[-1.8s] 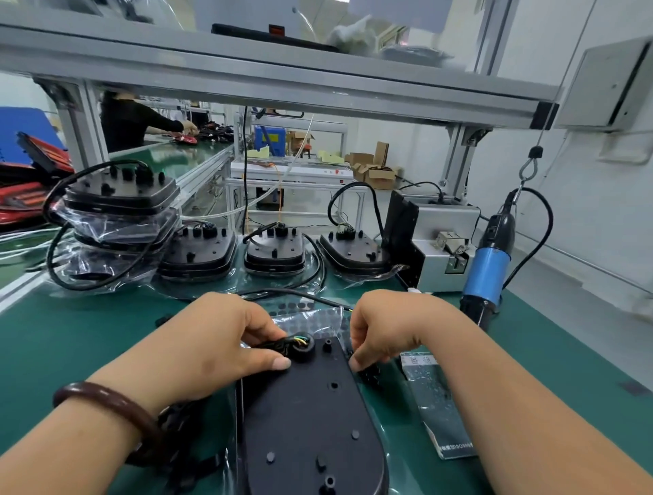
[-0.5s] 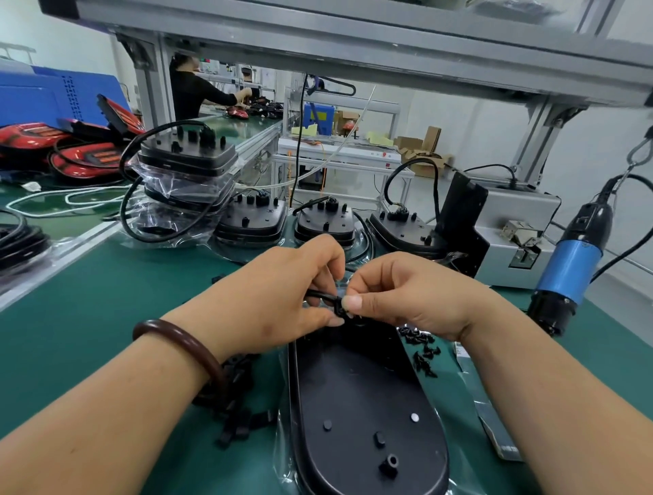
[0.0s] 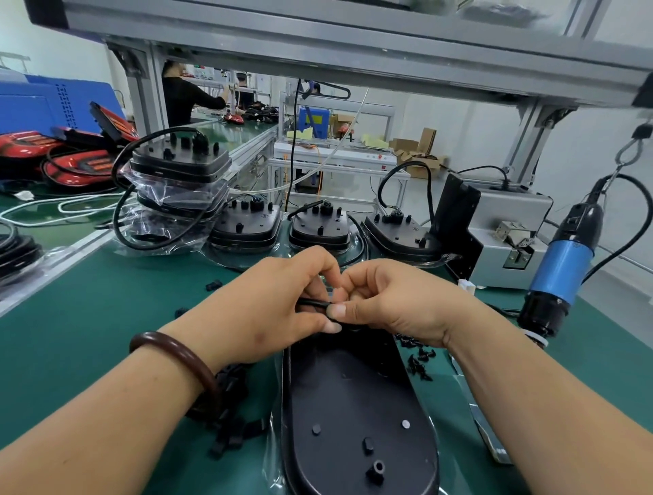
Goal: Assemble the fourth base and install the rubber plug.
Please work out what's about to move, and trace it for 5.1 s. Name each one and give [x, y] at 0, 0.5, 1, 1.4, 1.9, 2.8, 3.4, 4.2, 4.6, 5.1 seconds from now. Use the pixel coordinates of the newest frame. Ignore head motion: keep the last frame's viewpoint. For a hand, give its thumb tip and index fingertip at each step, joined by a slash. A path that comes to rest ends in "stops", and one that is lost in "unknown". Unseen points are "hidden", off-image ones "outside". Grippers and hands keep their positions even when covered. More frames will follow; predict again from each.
black cable with white connector: [311, 303] [306, 306] [320, 288] [330, 273] [333, 273] [336, 282] [333, 277] [332, 281] [335, 278] [333, 285]
small black screw: hidden hidden [332, 304] [329, 305] [331, 303] [331, 315] [331, 313] [334, 317] stops
left hand: [341, 328]/[341, 286] [332, 326]/[338, 299] [333, 295]/[336, 308] [333, 292]/[335, 307] [331, 292]/[332, 301] [322, 310]/[340, 309] [326, 313]/[343, 308] [327, 316]/[339, 313] [328, 344]/[338, 317] [323, 325]/[340, 316]
right hand: [328, 316]/[337, 313] [324, 316]/[337, 314] [330, 304]/[335, 295] [330, 309]/[341, 309] [335, 302]/[335, 303] [342, 322]/[345, 324] [340, 318]/[343, 321] [338, 312]/[342, 322] [343, 315]/[338, 321] [341, 315]/[345, 323]

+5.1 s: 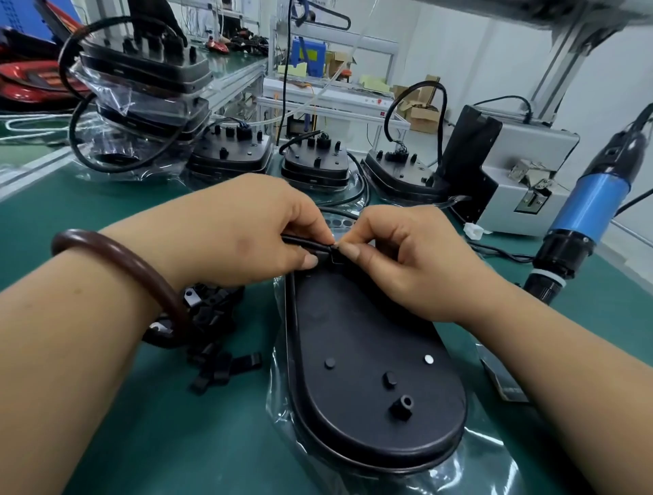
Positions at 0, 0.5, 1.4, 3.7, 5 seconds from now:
black cable with white connector: [335, 212] [340, 211] [270, 183] [261, 191] [255, 192]
left hand: [322, 257]/[342, 247] [324, 240]/[348, 244] [354, 268]/[353, 249] [362, 266]/[350, 238] [363, 262]/[348, 239]
right hand: [342, 248]/[347, 256] [344, 254]/[354, 262] [363, 259]/[348, 268] unknown

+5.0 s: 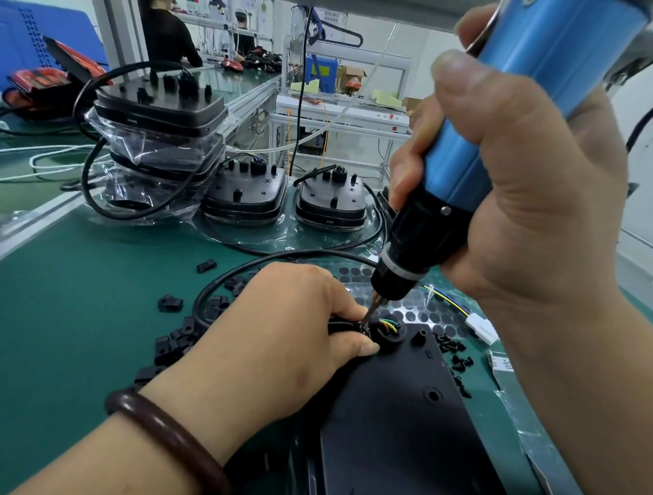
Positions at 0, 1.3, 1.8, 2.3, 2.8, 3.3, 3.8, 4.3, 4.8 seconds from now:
black cable with white connector: [270, 257] [270, 258] [272, 257] [278, 258] [279, 255] [279, 255] [296, 251] [313, 257] [315, 256]
blue and black electric screwdriver: hidden hidden hidden [475, 106] [474, 101] [470, 105] [594, 134] [611, 253] [607, 260]
left hand: [389, 341]/[370, 307] [384, 349]/[380, 344] [384, 346]/[366, 342] [387, 350]/[369, 347] [386, 348]/[396, 306] [381, 348]/[370, 315] [385, 347]/[402, 296] [382, 352]/[389, 322] [384, 346]/[389, 311]

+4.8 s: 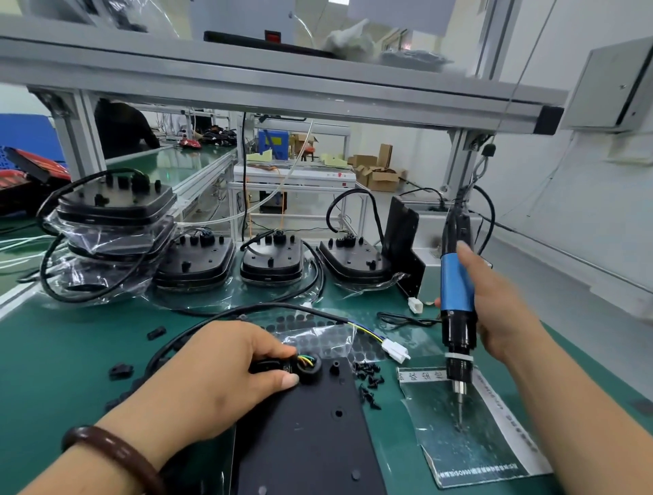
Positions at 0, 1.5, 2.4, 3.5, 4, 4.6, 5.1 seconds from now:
black cable with white connector: [237, 309] [185, 381] stops
blue and black electric screwdriver: [457, 283] [477, 288] [494, 289] stops
clear sheet of black round pads: [316, 335] [324, 328] [306, 320] [274, 314] [277, 304] [276, 302] [268, 311]
left hand: [300, 374]/[304, 345] [267, 319]/[281, 284] [269, 314]/[262, 242] [265, 299]/[264, 298] [258, 300]/[259, 299] [263, 296]/[264, 293] [260, 302]/[267, 289]
right hand: [454, 244]/[437, 265] [465, 240]/[474, 237] [309, 257]/[301, 232] [267, 291]/[264, 282] [262, 291]/[265, 289] [255, 295]/[259, 287] [271, 294]/[273, 294]

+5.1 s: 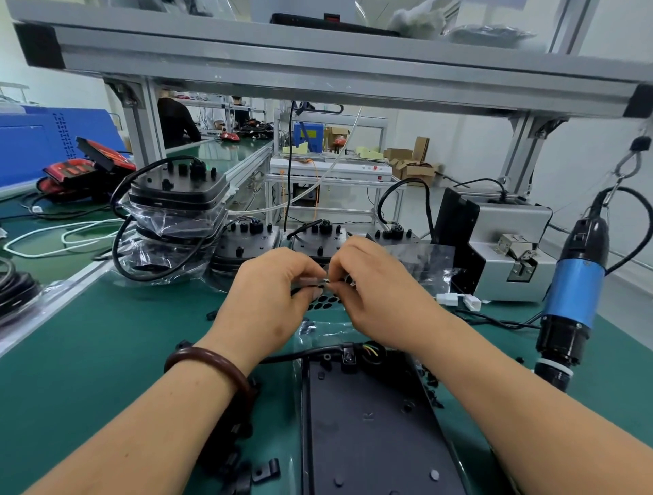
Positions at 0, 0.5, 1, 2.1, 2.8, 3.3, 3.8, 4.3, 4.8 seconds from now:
clear sheet of black round pads: [335, 298] [337, 303] [339, 312] [373, 383] stops
left hand: [319, 289]/[327, 276] [325, 293]/[325, 270] [324, 296]/[320, 276] [375, 382]/[383, 384] [375, 384]/[383, 380] [375, 417]/[397, 439] [374, 421]/[401, 443] [376, 441]/[419, 469] [377, 432]/[400, 449]
right hand: [330, 282]/[334, 281] [335, 276]/[326, 258] [334, 273]/[337, 281] [409, 396]/[418, 411] [409, 393]/[416, 410] [413, 392]/[415, 420] [416, 391]/[421, 420] [427, 374]/[430, 398] [425, 366]/[414, 378]

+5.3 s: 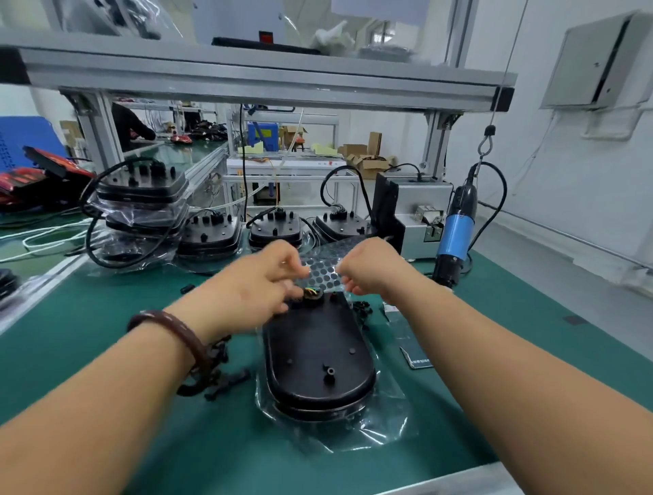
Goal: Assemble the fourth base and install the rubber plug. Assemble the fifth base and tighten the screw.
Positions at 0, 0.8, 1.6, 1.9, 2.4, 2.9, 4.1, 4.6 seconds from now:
black oval plastic base: [318, 352] [318, 352] [318, 352] [318, 352] [322, 356] [263, 308] hidden outside
black cable with white connector: [220, 244] [222, 177] [313, 331] [316, 325] [319, 365] [270, 339] hidden outside
left hand: [283, 281]/[297, 280] [241, 171]/[244, 178] [306, 247]/[307, 253] [257, 281]/[267, 269] [262, 314]/[268, 294] [220, 287]/[221, 265] unknown
right hand: [342, 270]/[343, 280] [324, 240]/[322, 253] [352, 284]/[332, 279] [352, 301]/[338, 296] [353, 325]/[340, 299] [304, 276]/[296, 256] [187, 285]/[177, 276] [195, 282]/[190, 276]

